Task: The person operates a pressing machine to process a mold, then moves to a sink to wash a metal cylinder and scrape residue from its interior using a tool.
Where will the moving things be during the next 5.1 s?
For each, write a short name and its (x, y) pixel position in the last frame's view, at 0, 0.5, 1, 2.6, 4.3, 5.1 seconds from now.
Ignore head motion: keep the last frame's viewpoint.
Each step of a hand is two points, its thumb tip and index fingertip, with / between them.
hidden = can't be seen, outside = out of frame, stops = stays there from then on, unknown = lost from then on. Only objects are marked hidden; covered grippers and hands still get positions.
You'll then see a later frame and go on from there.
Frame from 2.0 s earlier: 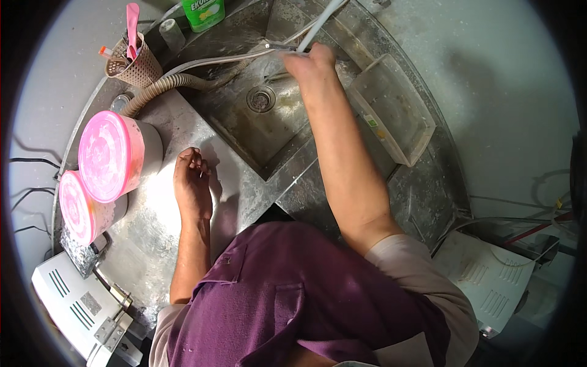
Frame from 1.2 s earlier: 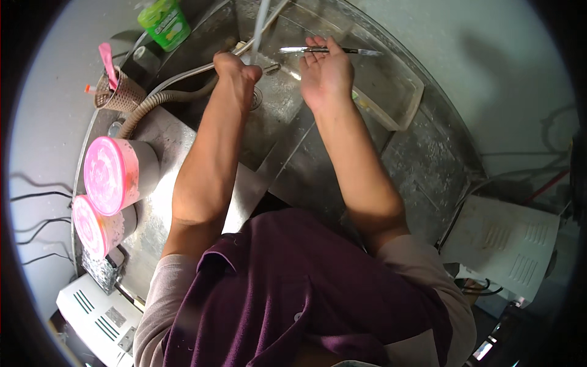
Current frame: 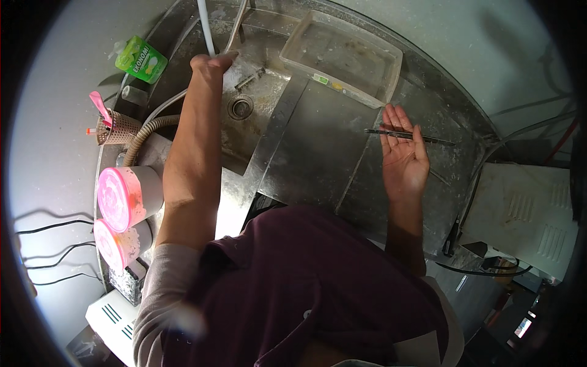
left hand: (204, 52)/(218, 53) (201, 53)/(213, 53) (219, 41)/(235, 51) (232, 41)/(245, 46) (216, 36)/(226, 43) (195, 42)/(206, 48)

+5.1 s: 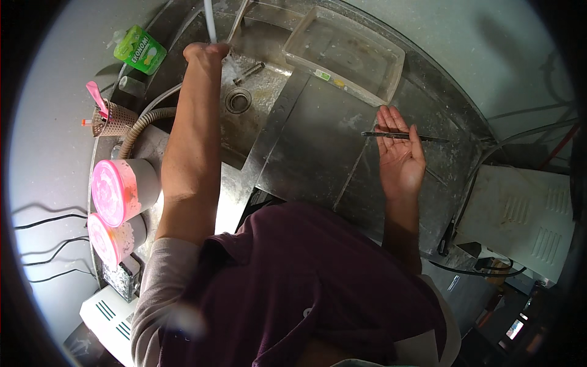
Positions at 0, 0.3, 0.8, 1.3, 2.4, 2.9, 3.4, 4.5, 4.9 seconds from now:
slim metal scraping knife: hidden hidden (404, 135) (405, 136) (404, 136) (404, 140) (409, 146) (432, 150) (420, 157)
steel cylinder tube: (249, 73) (249, 73) (249, 73) (249, 73) (249, 73) (249, 73) (249, 73) (262, 84) (233, 104)
left hand: (198, 33)/(208, 40) (201, 30)/(210, 39) (192, 33)/(208, 41) (214, 36)/(228, 36) (204, 36)/(217, 41) (213, 48)/(222, 56) (264, 74)/(258, 81) (237, 91)/(245, 92) (214, 104)/(226, 100)

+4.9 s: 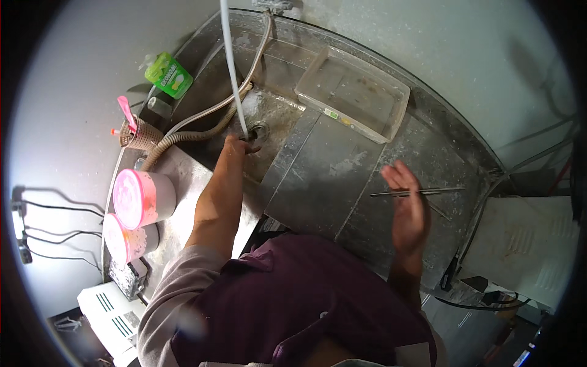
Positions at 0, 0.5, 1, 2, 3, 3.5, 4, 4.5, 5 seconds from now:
slim metal scraping knife: (415, 192) (285, 159) (266, 123) (255, 153) (253, 147) (260, 124) (258, 141) (262, 129) (263, 128)
steel cylinder tube: (249, 138) (216, 139) (231, 154) (231, 157) (222, 154) (218, 156) (227, 157) stops
left hand: (234, 133)/(246, 131) (208, 127)/(214, 124) (205, 143)/(233, 135) (250, 161)/(243, 159) (243, 152)/(244, 158) (231, 150)/(239, 154) (230, 143)/(243, 147) (228, 143)/(244, 144) (233, 142)/(244, 146)
right hand: (417, 183)/(400, 161) (277, 160)/(282, 154) (252, 123)/(257, 127) (250, 148)/(257, 144) (252, 141)/(259, 136) (252, 136)/(259, 132) (254, 139)/(260, 134) (255, 129)/(262, 126) (255, 129)/(262, 124)

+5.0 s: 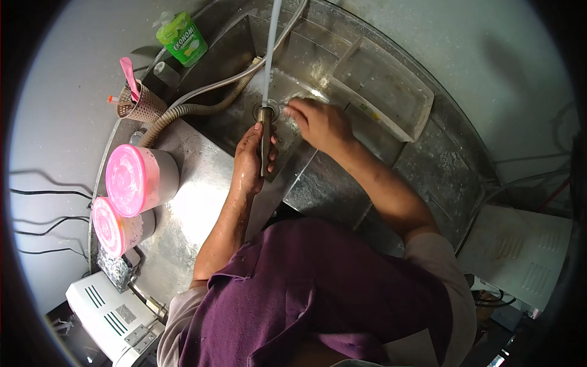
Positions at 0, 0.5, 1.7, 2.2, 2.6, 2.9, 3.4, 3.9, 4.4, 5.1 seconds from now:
slim metal scraping knife: (294, 112) (288, 117) (295, 118) (289, 111) (291, 109) (290, 102) (283, 115) (287, 110) (284, 105) (317, 80)
left hand: (258, 123)/(270, 129) (261, 121)/(270, 131) (252, 120)/(278, 121) (255, 120)/(271, 127) (255, 116)/(271, 125) (248, 119)/(271, 127) (241, 117)/(268, 124) (250, 117)/(269, 120) (249, 115)/(263, 124) (253, 118)/(265, 128)
right hand: (286, 112)/(293, 107) (286, 113)/(292, 109) (292, 115)/(296, 112) (285, 112)/(289, 105) (284, 111)/(289, 106) (287, 103)/(293, 103) (276, 117)/(282, 109) (283, 113)/(289, 108) (281, 108)/(285, 103) (308, 74)/(314, 72)

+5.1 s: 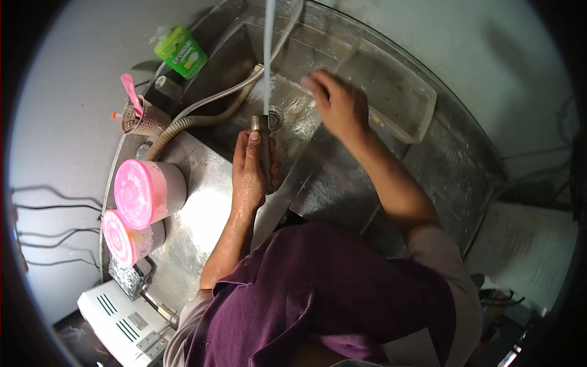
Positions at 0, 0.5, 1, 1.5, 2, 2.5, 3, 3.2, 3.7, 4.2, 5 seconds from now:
slim metal scraping knife: (315, 86) (279, 122) (284, 110) (278, 124) (285, 127) (282, 121) (278, 115) (279, 112) (278, 111) (269, 121) (270, 119)
steel cylinder tube: (263, 153) (256, 150) (252, 154) (257, 156) (262, 150) (260, 155) (260, 150) (258, 148) (251, 149) (255, 147) (245, 152)
left hand: (253, 129)/(265, 138) (239, 124)/(264, 129) (235, 126)/(261, 133) (239, 127)/(267, 140) (248, 124)/(265, 127) (252, 128)/(264, 140) (258, 126)/(265, 134) (260, 122)/(261, 132) (257, 125)/(255, 134) (253, 123)/(258, 133) (228, 120)/(254, 132)
right hand: (305, 81)/(311, 78) (278, 115)/(284, 108) (277, 117)/(282, 112) (273, 126)/(279, 117) (282, 122)/(290, 120) (280, 117)/(290, 114) (274, 119)/(285, 114) (274, 114)/(286, 111) (270, 117)/(281, 113) stops

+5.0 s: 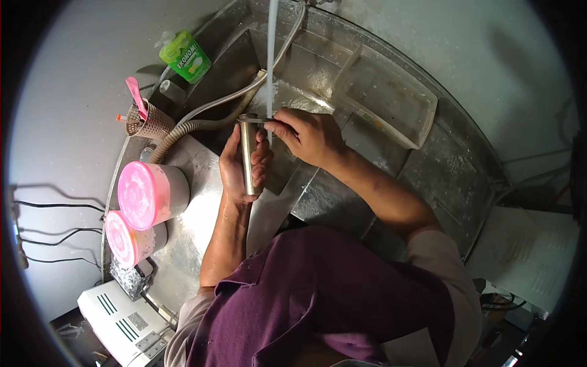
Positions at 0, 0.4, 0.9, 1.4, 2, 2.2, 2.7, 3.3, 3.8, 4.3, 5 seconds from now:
slim metal scraping knife: (274, 122) (291, 123) (281, 135) (292, 113) (296, 126) (291, 126) (298, 125) (299, 133) (296, 123) (297, 137) (292, 138)
steel cylinder tube: (249, 154) (248, 140) (251, 136) (262, 155) (263, 161) (262, 161) (257, 164) (258, 167) (254, 167) (264, 142) hidden
left hand: (233, 122)/(258, 134) (264, 141)/(258, 130) (267, 132)/(257, 125) (261, 123)/(267, 123) (241, 125)/(264, 135) (243, 124)/(265, 135) (230, 124)/(260, 136) (229, 120)/(264, 144) (227, 115)/(257, 135) (227, 114)/(251, 108) (267, 96)/(270, 97)
right hand: (273, 120)/(284, 117) (284, 119)/(297, 122) (280, 135)/(294, 134) (283, 115)/(282, 102) (273, 127)/(277, 119) (270, 129)/(274, 119) (272, 126)/(276, 115) (270, 131)/(279, 123) (270, 123)/(270, 114) (269, 150)/(283, 120) (267, 112)/(271, 120)

